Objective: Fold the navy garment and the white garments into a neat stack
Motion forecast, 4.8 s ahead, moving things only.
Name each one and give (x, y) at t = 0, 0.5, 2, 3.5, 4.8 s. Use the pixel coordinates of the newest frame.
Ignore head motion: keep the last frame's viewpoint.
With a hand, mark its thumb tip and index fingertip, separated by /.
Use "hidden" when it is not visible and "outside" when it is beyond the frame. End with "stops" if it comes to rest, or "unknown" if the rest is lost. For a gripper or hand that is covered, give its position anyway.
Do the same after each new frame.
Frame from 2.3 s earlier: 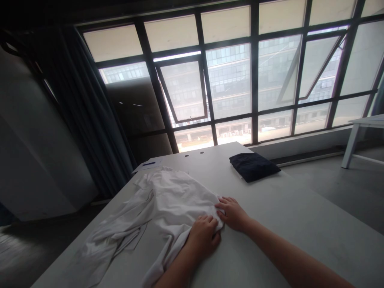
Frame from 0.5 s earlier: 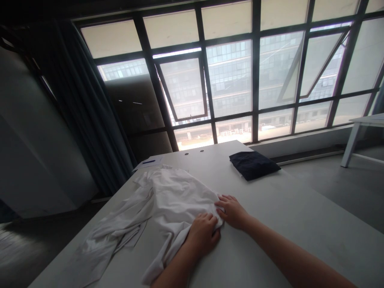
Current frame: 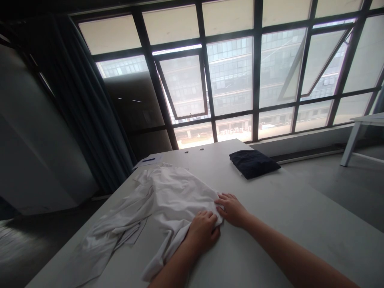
white shirt: (182, 202) (182, 202) (182, 201) (210, 193) (217, 199)
left hand: (217, 230)/(217, 225) (217, 230)/(217, 226) (217, 229)/(216, 226) (193, 204)/(194, 208) (161, 191)/(160, 191)
right hand: (218, 208)/(214, 203) (218, 208)/(214, 203) (218, 208)/(215, 196) (229, 223)/(226, 218) (253, 170)/(252, 173)

